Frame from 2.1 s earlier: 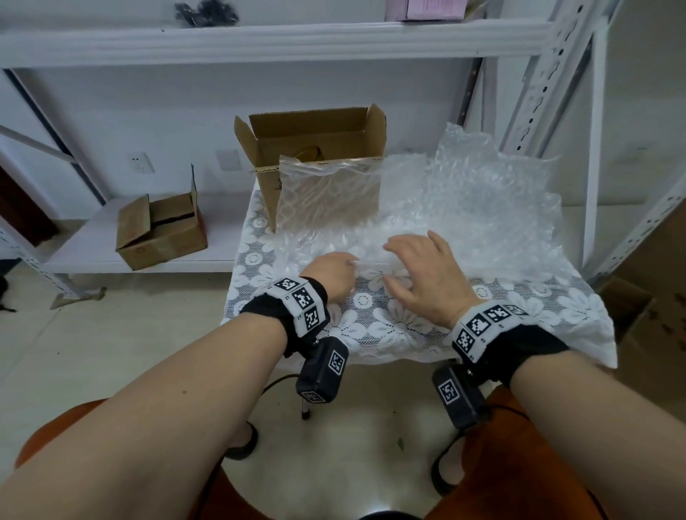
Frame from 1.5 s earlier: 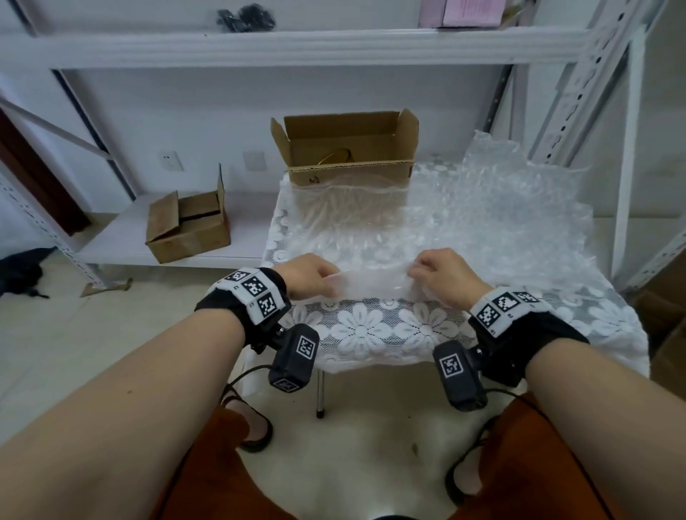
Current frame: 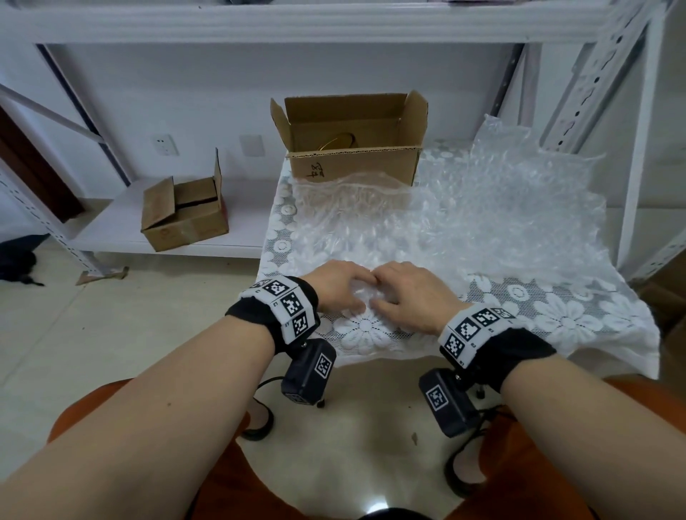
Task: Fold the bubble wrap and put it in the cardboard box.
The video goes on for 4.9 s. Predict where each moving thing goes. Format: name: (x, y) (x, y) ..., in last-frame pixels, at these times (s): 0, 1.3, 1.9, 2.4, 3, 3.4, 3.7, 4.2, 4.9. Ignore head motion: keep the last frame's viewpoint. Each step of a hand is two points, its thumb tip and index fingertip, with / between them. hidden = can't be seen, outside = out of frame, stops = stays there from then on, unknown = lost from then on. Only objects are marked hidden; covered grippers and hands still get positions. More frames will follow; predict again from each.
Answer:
clear bubble wrap sheet: (354, 234) (354, 234) (352, 250) (357, 250) (366, 256) (364, 249) (361, 251) (360, 276) (361, 271)
left hand: (363, 310)/(377, 281) (319, 264)/(311, 279) (320, 258)/(293, 242) (347, 279)/(355, 259) (357, 311)/(378, 271) (343, 303)/(376, 265) (331, 285)/(344, 261) (317, 267)/(311, 261) (350, 289)/(350, 251)
right hand: (370, 298)/(370, 281) (397, 285)/(377, 267) (385, 269)/(399, 277) (383, 273)/(393, 279) (420, 276)/(434, 284) (378, 276)/(390, 260) (398, 288)/(379, 268) (403, 265)/(400, 261) (377, 269)/(381, 258)

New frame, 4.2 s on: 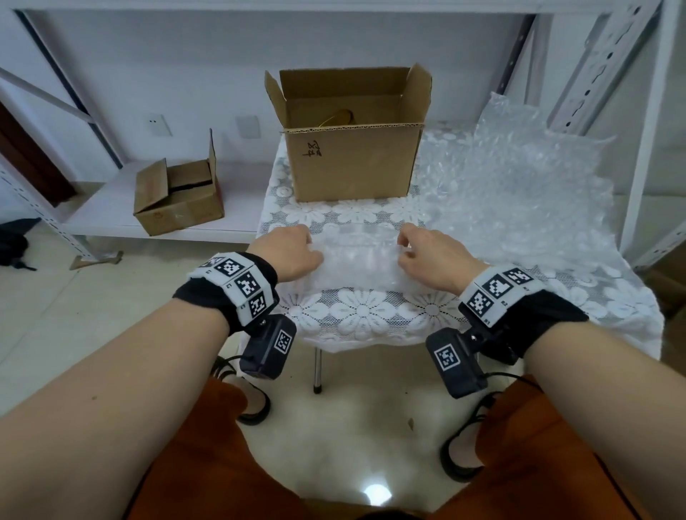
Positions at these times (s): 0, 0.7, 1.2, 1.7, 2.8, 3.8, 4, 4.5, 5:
clear bubble wrap sheet: (358, 261) (359, 255) (361, 255) (366, 220) (361, 213) (381, 66) (381, 93) (377, 111) (382, 103)
left hand: (314, 251)/(308, 244) (347, 273)/(348, 234) (322, 273)/(328, 235) (325, 227)/(323, 187) (377, 195)/(370, 192) (351, 120)/(349, 121) (369, 126)/(368, 133) (384, 125)/(380, 127) (374, 143)/(384, 129)
right hand: (403, 249)/(400, 245) (376, 253)/(380, 242) (395, 272)/(390, 239) (401, 232)/(385, 233) (362, 200)/(354, 202) (385, 72)/(387, 12) (386, 95)/(379, 57) (386, 100)/(391, 111) (377, 112)/(388, 133)

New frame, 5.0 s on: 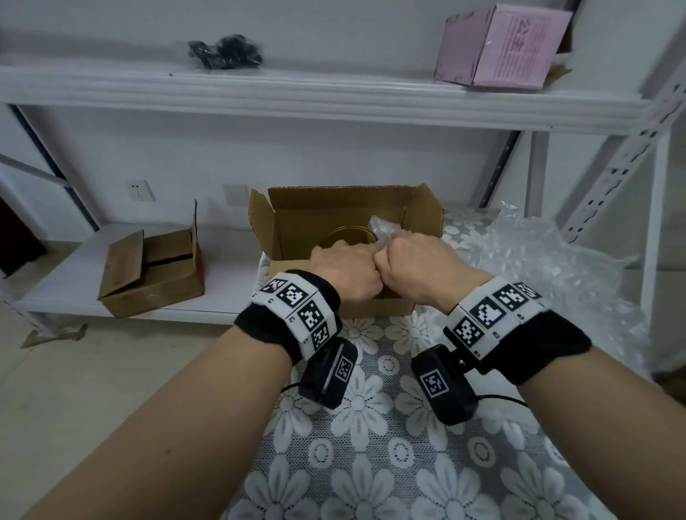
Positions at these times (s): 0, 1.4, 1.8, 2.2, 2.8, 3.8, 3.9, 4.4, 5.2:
clear bubble wrap sheet: (385, 229) (389, 244) stops
clear bubble wrap sheet: (557, 273) (557, 273) (557, 273) (522, 307) (477, 330) (449, 329) (445, 327) (427, 332) (414, 326)
left hand: (375, 275)/(387, 251) (441, 295)/(433, 297) (444, 385)/(426, 389) (462, 384)/(429, 374) (388, 417)/(396, 384) (398, 422)/(390, 422) (394, 416)/(386, 423) (382, 402)/(377, 388) (397, 417)/(400, 400)
right hand: (379, 245)/(393, 267) (440, 325)/(444, 285) (467, 398)/(483, 355) (490, 376)/(491, 385) (438, 465)/(424, 458) (426, 455)/(429, 429) (438, 444)/(442, 423) (476, 415)/(485, 413) (434, 467)/(449, 443)

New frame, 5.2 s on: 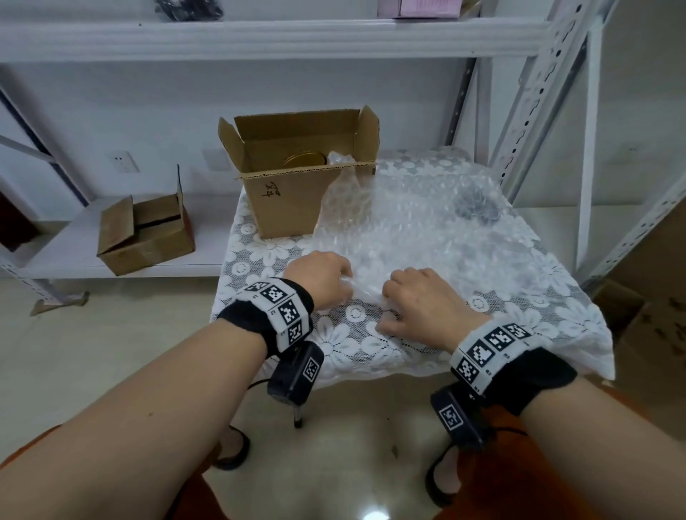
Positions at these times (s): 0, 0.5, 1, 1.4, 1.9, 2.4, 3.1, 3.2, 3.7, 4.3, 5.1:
clear bubble wrap sheet: (375, 241) (358, 256) (355, 255) (352, 253) (344, 261) (345, 269) (347, 285) (350, 283) (350, 286) (343, 244) (330, 216)
left hand: (349, 282)/(354, 276) (328, 286)/(324, 297) (356, 313)/(361, 288) (346, 296)/(353, 280) (338, 286)/(344, 273) (325, 273)/(337, 271) (323, 275)/(332, 264) (326, 269)/(332, 254) (337, 304)/(348, 264) (332, 237)/(323, 222) (304, 223)/(309, 196)
right hand: (379, 315)/(392, 301) (382, 291)/(402, 295) (378, 294)/(391, 288) (367, 303)/(378, 287) (390, 288)/(382, 292) (368, 274)/(361, 262) (372, 286)/(365, 277) (372, 281)/(367, 269) (362, 288)/(368, 278) (352, 227)/(360, 211) (338, 205)/(331, 206)

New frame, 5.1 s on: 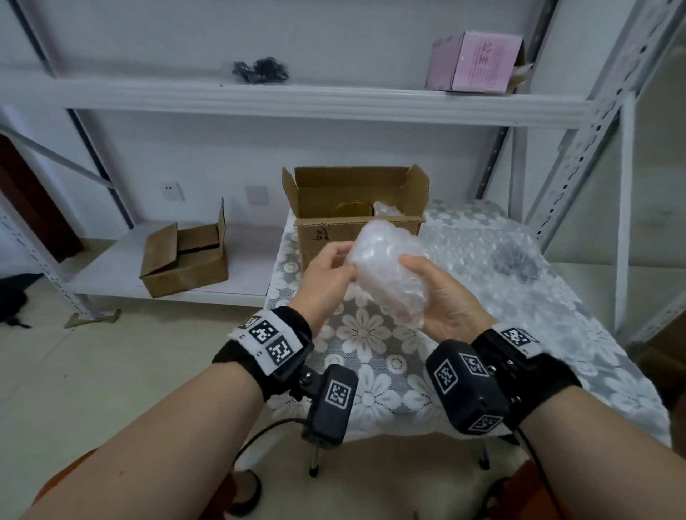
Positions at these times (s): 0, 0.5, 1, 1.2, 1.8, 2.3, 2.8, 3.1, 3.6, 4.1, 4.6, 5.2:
clear bubble wrap sheet: (388, 270) (381, 183) (355, 185) (339, 181) (325, 192) (333, 193) (341, 194) (342, 195) (340, 194) (335, 199) (328, 196) (319, 201)
left hand: (358, 272)/(363, 247) (384, 233)/(368, 212) (387, 241)/(379, 212) (388, 242)/(379, 218) (389, 241)/(388, 212) (323, 210)/(322, 161) (330, 199)/(325, 159) (332, 200)/(322, 182) (334, 209)/(313, 201) (366, 227)/(337, 199) (353, 210)/(337, 197) (373, 212)/(334, 215)
right hand: (396, 260)/(384, 258) (389, 170)/(377, 168) (352, 170)/(354, 171) (331, 170)/(339, 168) (326, 195)/(328, 186) (337, 205)/(336, 187) (363, 205)/(359, 209) (358, 206)/(368, 222) (377, 206)/(385, 222) (373, 204)/(382, 222) (371, 203)/(378, 221) (377, 204)/(379, 207)

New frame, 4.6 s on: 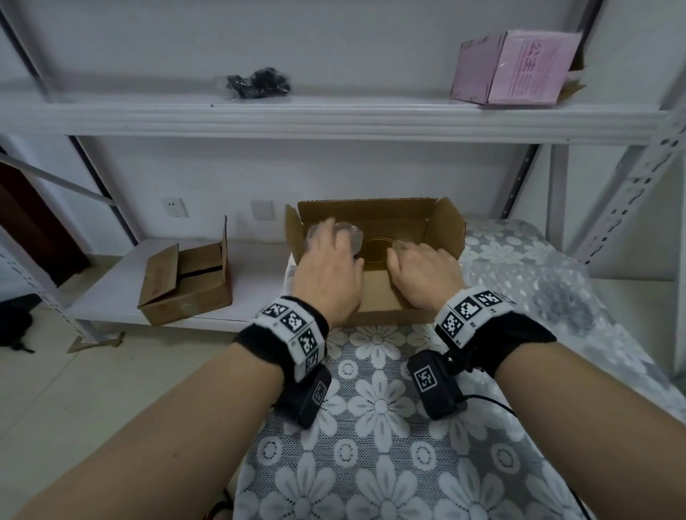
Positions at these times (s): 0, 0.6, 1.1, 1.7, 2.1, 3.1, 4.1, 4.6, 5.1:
clear bubble wrap sheet: (547, 302) (547, 302) (547, 302) (547, 302) (523, 348) (488, 348) (406, 299) (394, 312) (392, 318)
left hand: (367, 257)/(346, 238) (391, 259)/(344, 256) (440, 288)/(428, 297) (468, 426)/(444, 438) (496, 442)/(470, 361) (444, 398)/(417, 381) (407, 410)/(387, 387) (349, 414)/(338, 427) (305, 396)/(318, 385)
right hand: (389, 246)/(396, 263) (396, 249)/(398, 249) (459, 282)/(464, 289) (498, 420)/(498, 388) (494, 407)/(499, 424) (483, 452)/(476, 430) (456, 420)/(437, 402) (472, 421)/(498, 438) (472, 412)/(491, 435)

